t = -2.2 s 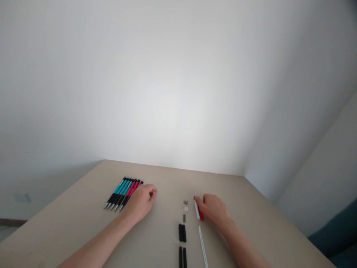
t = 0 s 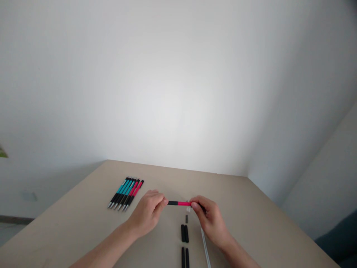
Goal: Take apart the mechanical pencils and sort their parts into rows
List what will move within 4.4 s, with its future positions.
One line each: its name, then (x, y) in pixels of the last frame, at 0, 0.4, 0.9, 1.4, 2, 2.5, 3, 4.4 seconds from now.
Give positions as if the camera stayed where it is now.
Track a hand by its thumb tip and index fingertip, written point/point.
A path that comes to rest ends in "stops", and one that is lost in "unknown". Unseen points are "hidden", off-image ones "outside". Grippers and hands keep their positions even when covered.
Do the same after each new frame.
pink pencil barrel: (185, 204) (179, 207) (171, 214) (174, 207) (176, 203) (174, 203) (174, 203) (172, 200)
black rubber grip: (173, 203) (166, 200) (180, 214) (186, 207) (190, 203) (188, 204) (188, 203) (185, 198)
silver cone tip: hidden (159, 197) hidden hidden hidden hidden (195, 204) (196, 199)
left hand: (167, 197)/(161, 212) (171, 204)/(179, 202) (176, 216)/(180, 213) (170, 205)/(167, 214) (169, 202)/(166, 211) (168, 197)/(163, 213) (168, 197)/(164, 211) (166, 194)/(163, 209)
right hand: (192, 202)/(189, 209) (184, 211)/(181, 212) (184, 209)/(190, 228) (192, 200)/(199, 218) (195, 197)/(200, 215) (194, 202)/(194, 211) (194, 199)/(197, 211) (198, 199)/(197, 200)

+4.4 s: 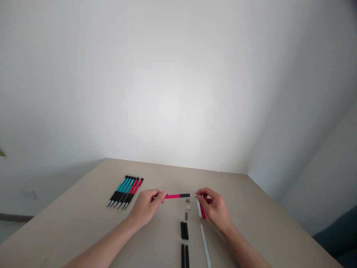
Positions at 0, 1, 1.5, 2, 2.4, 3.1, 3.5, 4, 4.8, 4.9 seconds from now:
pink pencil barrel: (172, 197) (171, 195) (171, 195) (172, 199) (170, 209) (170, 213) stops
black rubber grip: (185, 195) (183, 194) (183, 194) (184, 199) (178, 208) (177, 212) (178, 212) (184, 211) (184, 209) (185, 208)
left hand: (166, 191)/(162, 205) (165, 190)/(162, 205) (165, 190)/(162, 205) (167, 194)/(163, 207) (174, 211)/(171, 214) (174, 214)/(172, 223) stops
right hand: (198, 195)/(196, 197) (195, 202)/(189, 194) (194, 202)/(188, 194) (189, 199)/(187, 203) (183, 201)/(185, 219) (181, 207)/(183, 221) (180, 209)/(179, 217) (180, 211)/(177, 213) (181, 211)/(178, 210) (182, 211)/(178, 209)

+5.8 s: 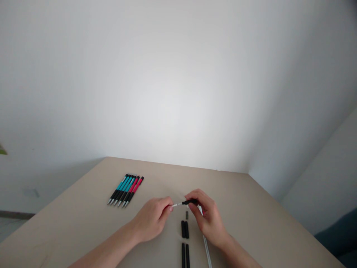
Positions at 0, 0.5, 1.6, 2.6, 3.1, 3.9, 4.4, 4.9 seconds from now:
black rubber grip: (192, 201) (189, 204) (204, 205) (201, 216) (199, 216) (199, 217) (198, 211) (197, 201)
small metal spring: hidden hidden (191, 204) (191, 216) (192, 216) (190, 215) stops
right hand: (190, 204)/(186, 202) (188, 206)/(183, 206) (193, 203)/(192, 208) (198, 214)/(190, 215) (197, 214)/(189, 212) (194, 215)/(192, 216) (193, 214)/(190, 208) (194, 201)/(189, 202)

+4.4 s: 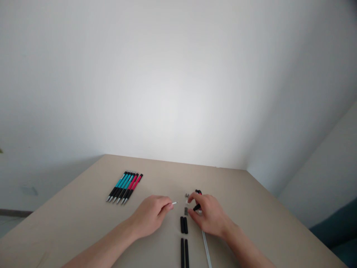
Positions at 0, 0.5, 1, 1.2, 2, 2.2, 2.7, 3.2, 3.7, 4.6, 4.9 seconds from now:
black rubber grip: (197, 207) (196, 197) (192, 195) (193, 195) (192, 222) (192, 223) (177, 210) (177, 209) (173, 212) stops
left hand: (172, 203)/(169, 215) (171, 204)/(168, 215) (172, 204)/(168, 216) (173, 204)/(168, 216) (173, 204)/(168, 216) (172, 204)/(168, 216) (178, 214)/(168, 220) (175, 210)/(172, 216) (177, 214)/(171, 221) (175, 213)/(164, 221) (176, 213)/(164, 222)
right hand: (191, 210)/(189, 204) (193, 197)/(188, 198) (192, 198)/(188, 194) (194, 195)/(191, 191) (186, 209)/(187, 216) (186, 209)/(189, 218) (181, 207)/(186, 212) (181, 212)/(182, 219) (181, 213)/(186, 227) (181, 213)/(188, 226) (181, 212)/(189, 226)

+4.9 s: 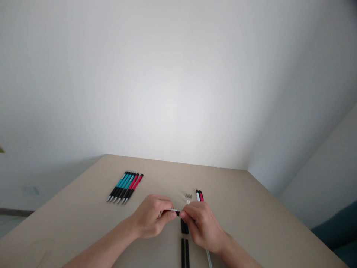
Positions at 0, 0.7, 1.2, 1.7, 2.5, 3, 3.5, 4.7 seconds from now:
black rubber grip: (174, 212) (174, 212) (173, 212) (173, 213) (174, 212) (168, 203) (168, 204) (168, 209)
black inner tube: hidden hidden hidden hidden hidden (187, 198) (184, 205) (196, 256)
left hand: (176, 213)/(165, 222) (176, 212)/(172, 216) (174, 211)/(167, 218) (173, 211)/(165, 219) (172, 210)/(162, 219) (167, 202)/(157, 213) (170, 205)/(169, 209) (170, 212)/(168, 216)
right hand: (182, 213)/(189, 226) (178, 208)/(187, 226) (178, 210)/(187, 227) (178, 211)/(188, 229) (182, 214)/(189, 228) (194, 199)/(189, 200) (191, 203)/(185, 203) (202, 242)/(193, 246)

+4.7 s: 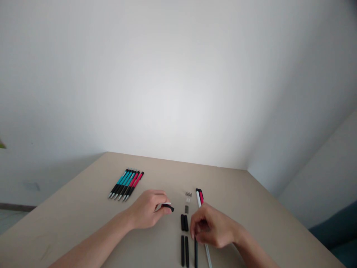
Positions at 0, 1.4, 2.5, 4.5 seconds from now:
pink pencil barrel: hidden (163, 235) (162, 235) (162, 222)
black rubber grip: (168, 207) (174, 251) (175, 253) (172, 226)
black inner tube: (196, 252) (193, 255) (191, 254) (188, 253)
left hand: (170, 210)/(168, 214) (173, 259)/(183, 257) (173, 262)/(182, 256) (174, 235)/(181, 230)
right hand: (202, 239)/(193, 243) (199, 257)/(197, 247) (197, 247)/(196, 240) (192, 223)/(190, 223)

